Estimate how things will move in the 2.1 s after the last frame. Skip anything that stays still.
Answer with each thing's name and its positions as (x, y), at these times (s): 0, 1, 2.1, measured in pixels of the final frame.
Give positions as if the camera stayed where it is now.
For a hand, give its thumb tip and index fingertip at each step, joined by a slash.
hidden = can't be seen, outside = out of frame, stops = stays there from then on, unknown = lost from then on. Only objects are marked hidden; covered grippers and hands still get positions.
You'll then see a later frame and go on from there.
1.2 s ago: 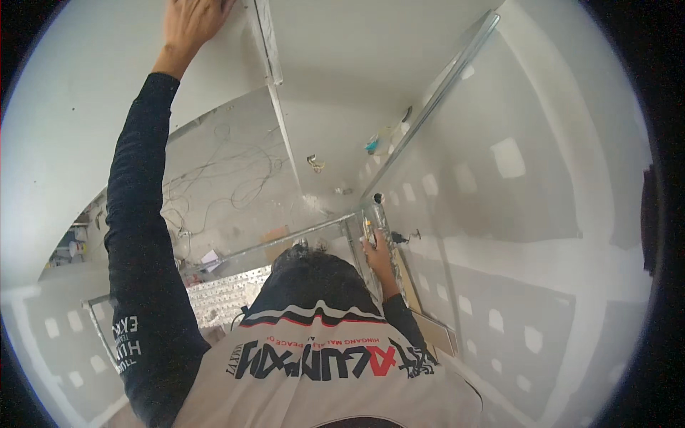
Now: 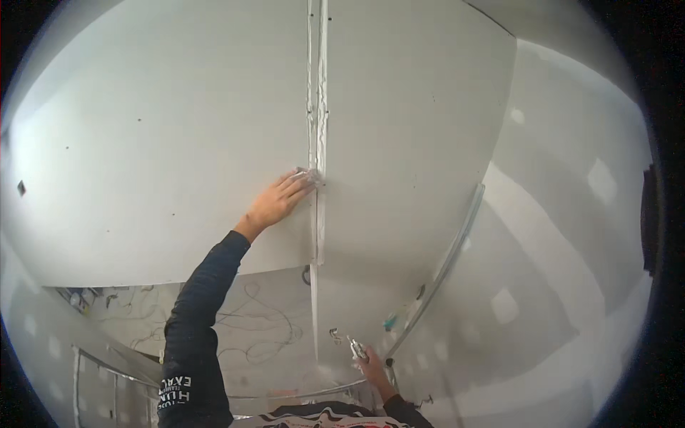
utility knife: (358, 349) (351, 30) (339, 30)
left hand: (303, 194)/(315, 178) (259, 19)/outside (258, 23)/outside
right hand: (357, 358)/(361, 349) (352, 36)/(351, 20) (337, 33)/(337, 19)

